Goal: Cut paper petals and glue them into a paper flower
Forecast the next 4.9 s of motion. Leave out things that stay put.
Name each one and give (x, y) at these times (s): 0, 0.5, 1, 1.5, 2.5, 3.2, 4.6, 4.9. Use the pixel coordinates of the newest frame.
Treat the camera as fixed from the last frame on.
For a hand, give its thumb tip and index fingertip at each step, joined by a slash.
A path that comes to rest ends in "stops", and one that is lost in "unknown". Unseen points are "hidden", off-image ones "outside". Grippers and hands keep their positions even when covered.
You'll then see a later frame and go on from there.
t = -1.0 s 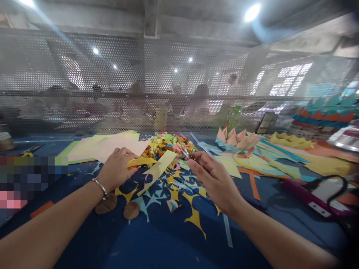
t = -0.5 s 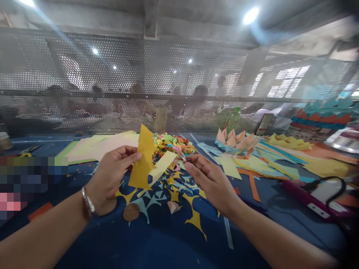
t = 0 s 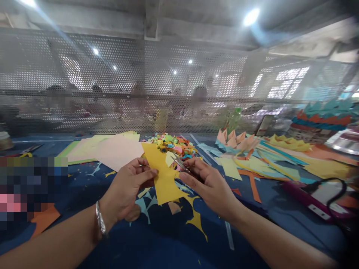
yellow paper piece with scalloped edge: (162, 176) (163, 173) (165, 172) (154, 166) (156, 168) (161, 171) (170, 175) (171, 177)
small metal thread snips: (182, 166) (176, 172) (181, 171) (190, 161) (190, 165) (189, 168) (181, 168) (182, 167)
left hand: (161, 171)/(153, 165) (168, 177)/(164, 170) (168, 180)/(170, 174) (164, 171)/(161, 170) (157, 167)/(153, 156) (162, 176)/(160, 167) (170, 182)/(175, 181) (169, 182)/(173, 186)
right hand: (181, 174)/(183, 172) (178, 184)/(178, 178) (179, 176)/(185, 183) (185, 167)/(185, 170) (183, 169)/(182, 172) (183, 180)/(182, 174) (179, 176)/(183, 183) (179, 174)/(182, 178)

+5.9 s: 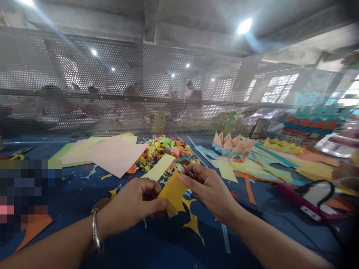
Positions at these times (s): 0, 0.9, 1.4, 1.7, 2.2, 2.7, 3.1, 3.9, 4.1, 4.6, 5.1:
yellow paper piece with scalloped edge: (173, 194) (170, 193) (163, 199) (162, 198) (162, 201) (163, 201) (164, 202) (163, 201) (161, 176) (177, 199) (181, 205)
small metal thread snips: (187, 170) (186, 173) (177, 178) (172, 177) (171, 179) (170, 180) (170, 179) (172, 179) (176, 170) (178, 168) (181, 175)
left hand: (170, 203)/(166, 208) (165, 200)/(162, 193) (165, 182)/(162, 186) (163, 183)/(161, 186) (165, 184)/(163, 188) (166, 184)/(163, 188) (165, 184)/(164, 188) (166, 184)/(163, 187) (155, 178)/(159, 175) (162, 220)/(184, 223) (168, 217)/(183, 226)
right hand: (180, 175)/(182, 180) (180, 177)/(183, 182) (174, 183)/(178, 190) (175, 180)/(180, 193) (173, 185)/(184, 196) (174, 183)/(185, 197) (173, 185)/(185, 197) (176, 182)/(186, 197) (178, 175)/(187, 189) (177, 173)/(184, 187) (176, 184)/(181, 187)

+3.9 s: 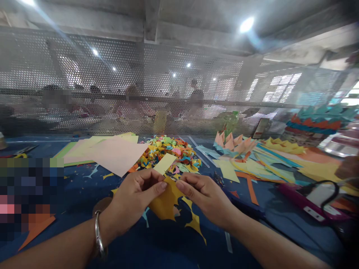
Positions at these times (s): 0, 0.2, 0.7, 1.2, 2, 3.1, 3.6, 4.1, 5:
yellow paper piece with scalloped edge: (165, 200) (163, 176) (179, 198) (183, 205) (183, 213) (172, 215) (167, 205) (176, 222) (164, 177)
small metal thread snips: (174, 179) (178, 169) (180, 168) (183, 175) (187, 181) (177, 180) (178, 178) (181, 188) (186, 168)
left hand: (168, 183)/(165, 187) (157, 177)/(161, 175) (164, 219)/(187, 222) (170, 216)/(186, 225) (171, 188)/(166, 195) (172, 188)/(168, 197) (168, 182)/(165, 189) (167, 196)/(164, 199) (156, 182)/(156, 183)
right hand: (178, 182)/(188, 196) (180, 174)/(189, 188) (179, 173)/(186, 186) (178, 184)/(183, 187) (176, 185)/(183, 192) (173, 185)/(179, 195) (175, 184)/(181, 194) (172, 189)/(184, 199) (180, 174)/(187, 185)

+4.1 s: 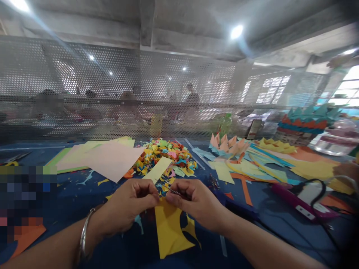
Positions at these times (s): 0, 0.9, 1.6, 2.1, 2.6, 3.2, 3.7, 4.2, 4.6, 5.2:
yellow paper piece with scalloped edge: (169, 228) (157, 182) (157, 200) (152, 193) (145, 179) (145, 180) (145, 180) (151, 185) (153, 189) (154, 189)
small metal thread snips: (174, 192) (179, 172) (174, 182) (170, 177) (168, 178) (168, 178) (168, 178) stops
left hand: (161, 201)/(158, 204) (150, 187)/(149, 188) (163, 197)/(163, 185) (159, 184)/(152, 188) (149, 172)/(145, 175) (148, 173)/(149, 173) (150, 173)/(150, 174) (154, 178)/(150, 181) (156, 182)/(153, 185) (156, 182)/(153, 184)
right hand: (165, 194)/(178, 203) (173, 178)/(181, 190) (168, 190)/(177, 200) (172, 182)/(173, 196) (173, 180)/(173, 198) (172, 180)/(175, 198) (172, 179)/(174, 198) (172, 181)/(174, 201) (173, 181)/(172, 202) (173, 182)/(173, 204)

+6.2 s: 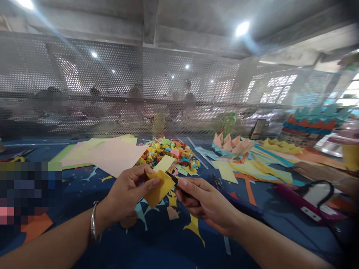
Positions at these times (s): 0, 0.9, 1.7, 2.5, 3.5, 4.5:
small metal thread snips: (174, 178) (173, 179) (172, 179) (176, 171) (172, 177) (173, 178)
right hand: (177, 178)/(183, 201) (176, 180)/(183, 201) (174, 180)/(182, 199) (181, 173)/(182, 190) (175, 183)/(182, 192) (177, 183)/(190, 196)

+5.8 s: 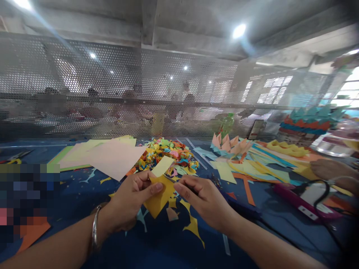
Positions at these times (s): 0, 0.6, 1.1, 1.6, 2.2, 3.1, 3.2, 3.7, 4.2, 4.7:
yellow paper piece with scalloped edge: (159, 196) (159, 197) (160, 199) (158, 196) (168, 189) (159, 189) (158, 189) (157, 188) (149, 176) (152, 177)
small metal thread snips: (172, 181) (173, 180) (179, 181) (177, 179) (182, 181) (179, 177) (178, 179) (174, 179) (170, 180) (170, 181)
left hand: (164, 186)/(160, 188) (165, 186)/(160, 188) (165, 191)/(162, 194) (164, 183)/(157, 188) (144, 179)/(142, 183) (167, 190)/(164, 184) (167, 187)/(164, 182) (165, 185)/(166, 179) (158, 173)/(160, 173) (161, 175)/(162, 169)
right hand: (176, 184)/(186, 198) (177, 182)/(190, 197) (171, 189)/(179, 191) (173, 188)/(180, 192) (175, 190)/(182, 192) (173, 186)/(178, 189) (171, 189)/(176, 191) (176, 179)/(178, 191) (174, 184)/(183, 196) (174, 184)/(180, 197)

